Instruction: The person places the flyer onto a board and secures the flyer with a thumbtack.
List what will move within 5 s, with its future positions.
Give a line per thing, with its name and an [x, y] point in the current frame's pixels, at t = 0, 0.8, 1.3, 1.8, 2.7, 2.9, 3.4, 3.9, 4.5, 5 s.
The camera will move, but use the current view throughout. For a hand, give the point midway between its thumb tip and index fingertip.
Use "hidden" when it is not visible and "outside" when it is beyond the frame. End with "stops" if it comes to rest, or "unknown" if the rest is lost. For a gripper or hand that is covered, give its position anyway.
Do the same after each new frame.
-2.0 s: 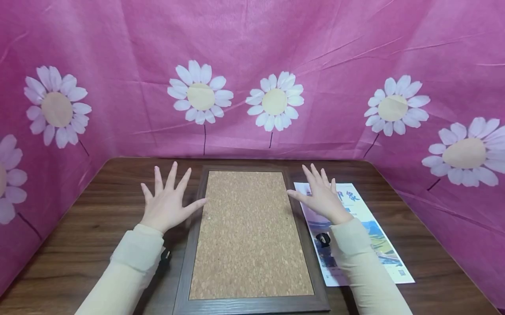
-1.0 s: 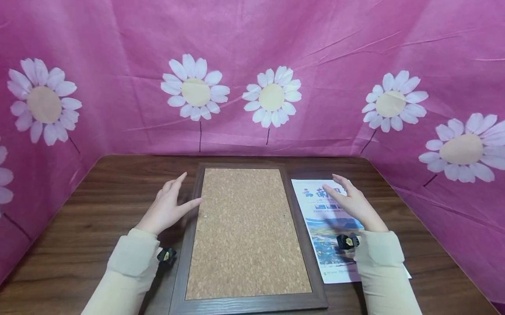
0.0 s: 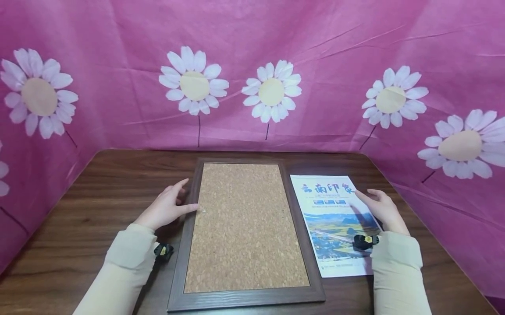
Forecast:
colorful travel flyer: [342, 220] [340, 219] [340, 220] [339, 219] [339, 214] [340, 212] [345, 206] [343, 195] [326, 186] [311, 182]
left hand: [196, 193] [197, 198] [198, 200] stops
right hand: [374, 192] [373, 198] [373, 204] [371, 202] [378, 197] [381, 196] [384, 191] [387, 177] [371, 169] [355, 166]

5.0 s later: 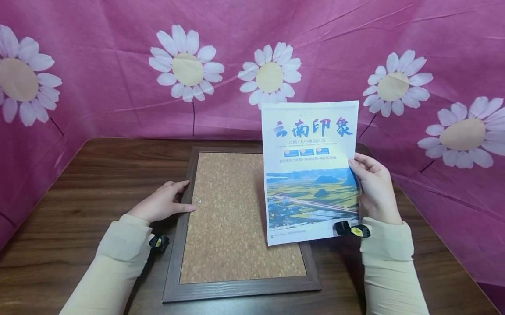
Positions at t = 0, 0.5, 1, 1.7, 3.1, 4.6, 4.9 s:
colorful travel flyer: [311, 173] [299, 173] [291, 174] [282, 183] [279, 195] [252, 197] [252, 201]
right hand: [356, 157] [343, 158] [335, 161] [324, 165] [318, 176] [297, 189] [295, 192]

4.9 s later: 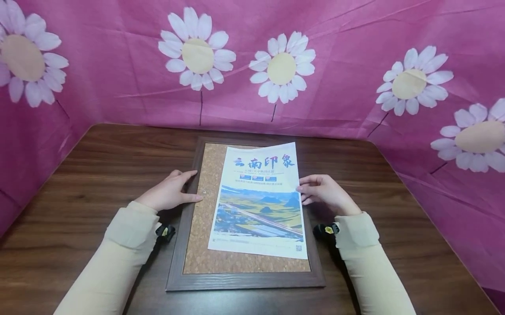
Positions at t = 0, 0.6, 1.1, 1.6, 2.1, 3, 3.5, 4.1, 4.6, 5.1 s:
small thumbtack: hidden hidden hidden hidden hidden [165, 193] [170, 184] [215, 166] [240, 154] [246, 155]
left hand: [202, 185] [193, 177] [168, 176] [174, 189] [173, 193] [167, 196] [172, 186] [218, 169] [243, 154] [251, 155]
right hand: [303, 189] [296, 188] [298, 180] [310, 178] [304, 184] [298, 189] [299, 189] [293, 200] stops

